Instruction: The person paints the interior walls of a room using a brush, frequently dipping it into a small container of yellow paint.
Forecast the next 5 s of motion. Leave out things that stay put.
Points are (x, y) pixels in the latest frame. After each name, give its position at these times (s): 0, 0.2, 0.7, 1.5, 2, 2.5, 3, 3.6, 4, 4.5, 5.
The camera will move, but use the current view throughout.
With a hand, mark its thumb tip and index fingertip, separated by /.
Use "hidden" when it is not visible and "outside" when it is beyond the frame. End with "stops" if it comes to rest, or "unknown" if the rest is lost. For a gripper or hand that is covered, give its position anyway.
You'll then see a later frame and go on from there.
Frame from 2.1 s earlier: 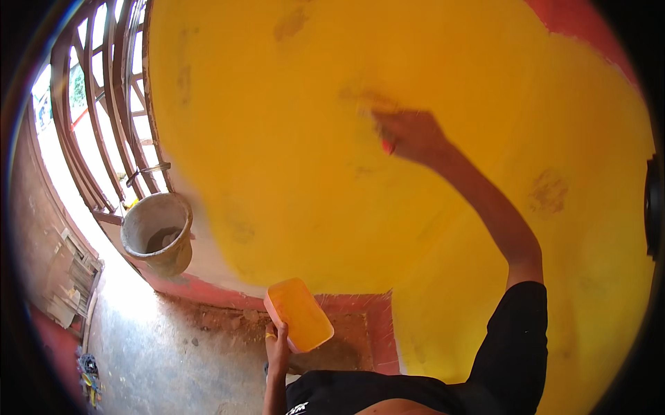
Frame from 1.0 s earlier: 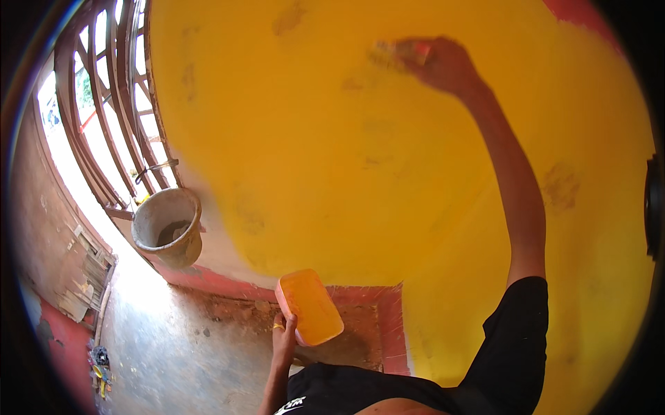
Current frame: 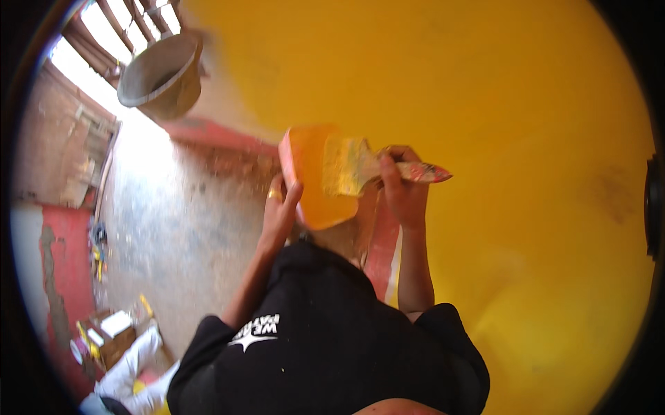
paintbrush with red-tipped handle: (382, 168) (381, 181) (376, 183) (413, 173) (581, 105) (557, 25) hidden (512, 49) hidden (552, 51) hidden
small plastic container of yellow paint: (318, 176) (321, 181) (328, 185) (325, 170) (321, 146) (347, 142) (372, 157) (374, 170) (381, 176) (377, 174) (373, 174)
left hand: (298, 182)/(297, 177) (304, 188)/(299, 183) (315, 190)/(304, 181) (302, 171)/(300, 165) (293, 140)/(301, 140) (322, 141)/(324, 139) (352, 155)/(351, 154) (356, 171)/(355, 167) (361, 176)/(361, 173) (357, 174)/(356, 168) (352, 172)/(352, 167)
right hand: (384, 158)/(384, 158) (383, 169)/(383, 170) (370, 171)/(370, 175) (432, 174)/(425, 173) (582, 105)/(589, 108) (561, 40)/(559, 10) unknown

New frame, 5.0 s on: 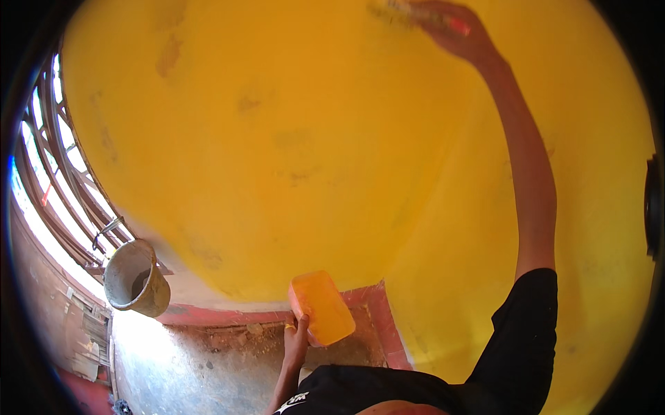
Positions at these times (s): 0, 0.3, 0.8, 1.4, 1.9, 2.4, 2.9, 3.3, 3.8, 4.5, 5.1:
paintbrush with red-tipped handle: (418, 16) (408, 42) (402, 109) (366, 180) outside (338, 167) (359, 5) (336, 154) (341, 16) (351, 8) (310, 222)
small plastic container of yellow paint: (322, 308) (321, 308) (323, 308) (317, 315) (313, 315) (306, 316) (306, 319) (304, 319) (304, 318) (303, 319) (292, 320)
left hand: (303, 316)/(305, 311) (301, 317)/(303, 311) (303, 319)/(305, 312) (300, 324)/(302, 320) (295, 325)/(296, 320) (289, 326)/(292, 324) (290, 330)/(293, 328) (288, 330)/(289, 327) (289, 329)/(291, 327) (288, 328)/(290, 327) (275, 329)/(279, 326)
right hand: (420, 26)/(412, 6) (416, 54)/(408, 33) (398, 114)/(381, 105) (376, 187)/(356, 166) outside (349, 171)/(332, 157) (373, 17)/outside (346, 155)/(324, 144) (352, 29)/(338, 8) (348, 17)/(348, 8) (319, 229)/(304, 211)

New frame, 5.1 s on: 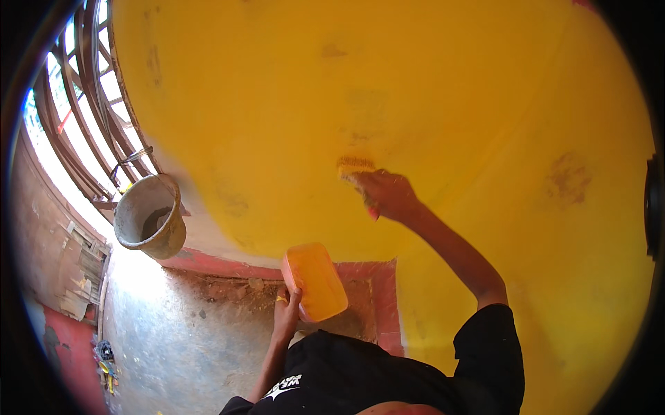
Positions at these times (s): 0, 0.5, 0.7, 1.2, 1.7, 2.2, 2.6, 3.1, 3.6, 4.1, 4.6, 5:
paintbrush with red-tipped handle: (362, 186) (391, 112) (351, 212) (341, 280) (363, 280) (390, 271) (417, 265) (479, 192) (482, 184) (515, 143) (466, 186) (517, 121)
small plastic container of yellow paint: (315, 282) (296, 277) (291, 266) (301, 273) (308, 276) (317, 282) (327, 274) (341, 259) (356, 259) (356, 257) (353, 263) (339, 264)
left hand: (297, 289)/(298, 286) (274, 283)/(277, 277) (269, 270)/(275, 267) (284, 276)/(284, 274) (292, 280)/(291, 278) (300, 285)/(298, 279) (306, 274)/(306, 269) (321, 258)/(319, 254) (337, 257)/(336, 255) (337, 254)/(338, 253) (334, 259)/(333, 257) (317, 262)/(319, 259)
right hand: (368, 194)/(358, 174) (395, 113)/(388, 97) (355, 213)/(352, 197) (335, 272)/(338, 268) (360, 271)/(361, 267) (395, 266)/(398, 263) (426, 262)/(427, 260) (483, 195)/(484, 193) (489, 179)/(486, 179) (518, 141)/(514, 138) (471, 178)/(464, 178) (520, 113)/(512, 109)

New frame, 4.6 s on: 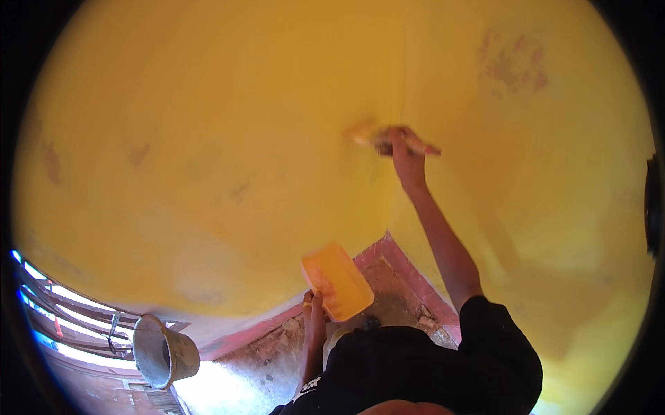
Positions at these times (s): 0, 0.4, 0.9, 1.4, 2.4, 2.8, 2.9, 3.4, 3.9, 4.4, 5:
paintbrush with red-tipped handle: (393, 140) (398, 35) (381, 180) (372, 35) (358, 76) (353, 223) (352, 226) (323, 211) (296, 197) (318, 248) (284, 232)
small plastic container of yellow paint: (338, 281) (325, 290) (307, 310) (305, 320) (305, 329) (299, 333) (298, 332) (295, 336) (290, 339) (293, 347) (299, 345)
left hand: (315, 292)/(318, 285) (303, 304)/(307, 296) (290, 326)/(292, 317) (288, 336)/(292, 327) (286, 345)/(290, 335) (282, 350)/(285, 340) (280, 349)/(283, 340) (279, 355)/(283, 345) (276, 359)/(280, 348) (279, 365)/(283, 357) (284, 364)/(289, 354)
right hand: (392, 129)/(385, 133) (394, 23)/(382, 26) (381, 168)/(375, 172) (366, 25)/(360, 23) (351, 72)/(343, 68) (354, 218)/(350, 220) (350, 219)/(347, 221) (323, 212)/(323, 208) (294, 191)/(294, 187) (316, 247)/(315, 243) (283, 233)/(283, 225)

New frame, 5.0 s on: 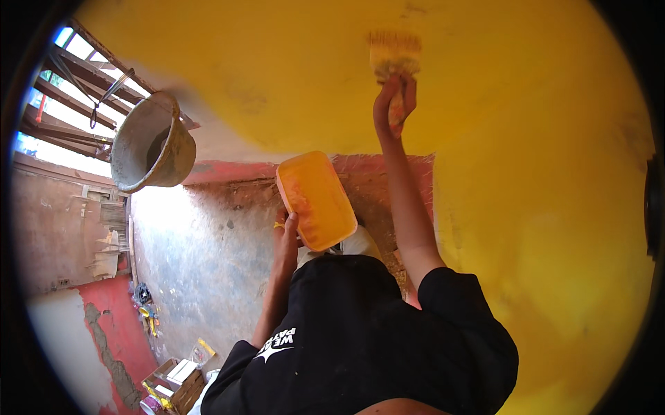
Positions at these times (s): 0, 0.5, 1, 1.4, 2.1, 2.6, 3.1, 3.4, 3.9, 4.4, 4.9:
paintbrush with red-tipped handle: (395, 78) (372, 120) (378, 71) (363, 128) (368, 189) (383, 172) (388, 138) (371, 128) (352, 72) (339, 111) (363, 13)
small plastic container of yellow paint: (316, 200) (304, 203) (304, 201) (305, 198) (326, 200) (336, 192) (320, 191) (296, 180) (256, 181) (251, 183) (256, 176)
left hand: (290, 212)/(295, 205) (280, 217)/(285, 208) (282, 215)/(287, 210) (281, 212)/(284, 204) (310, 208)/(306, 203) (316, 199)/(313, 195) (291, 198)/(298, 196) (266, 187)/(275, 185) (229, 181)/(240, 180) (223, 181)/(236, 181) (224, 174)/(240, 175)
right hand: (395, 77)/(396, 72) (375, 116)/(374, 112) (379, 73)/(379, 68) (365, 125)/(364, 123) (357, 187)/(361, 192) (371, 168)/(373, 172) (384, 130)/(383, 138) (376, 119)/(377, 127) (347, 77)/(352, 74) (344, 106)/(340, 109) (360, 12)/(362, 10)

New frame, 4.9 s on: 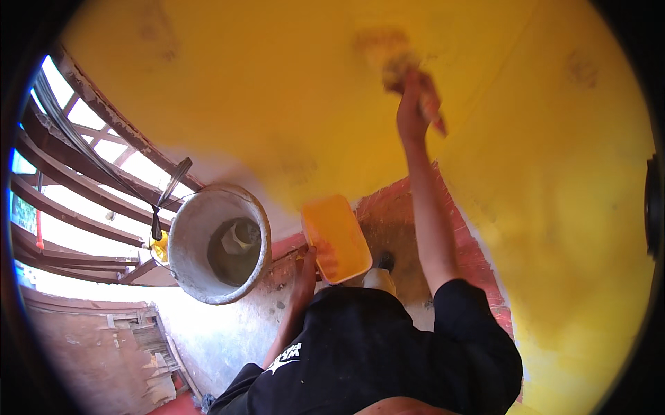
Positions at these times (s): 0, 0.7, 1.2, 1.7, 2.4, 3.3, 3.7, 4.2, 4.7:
paintbrush with red-tipped handle: (405, 75) outside (385, 103) outside (404, 82) (379, 12) hidden (359, 4) hidden
small plastic container of yellow paint: (337, 239) (330, 232) (331, 230) (336, 228) (333, 231) (344, 227) (354, 232) (356, 241) (351, 239)
left hand: (309, 249)/(317, 245) (307, 241)/(314, 239) (307, 239)/(313, 238) (314, 237)/(319, 236) (312, 237)/(316, 235) (324, 241)/(326, 233) (337, 248)/(342, 244) (340, 258)/(338, 248) (334, 257)/(334, 251)
right hand: (408, 75)/(399, 71) outside (390, 93)/(382, 93) outside (397, 70)/(395, 68) (391, 14)/outside unknown

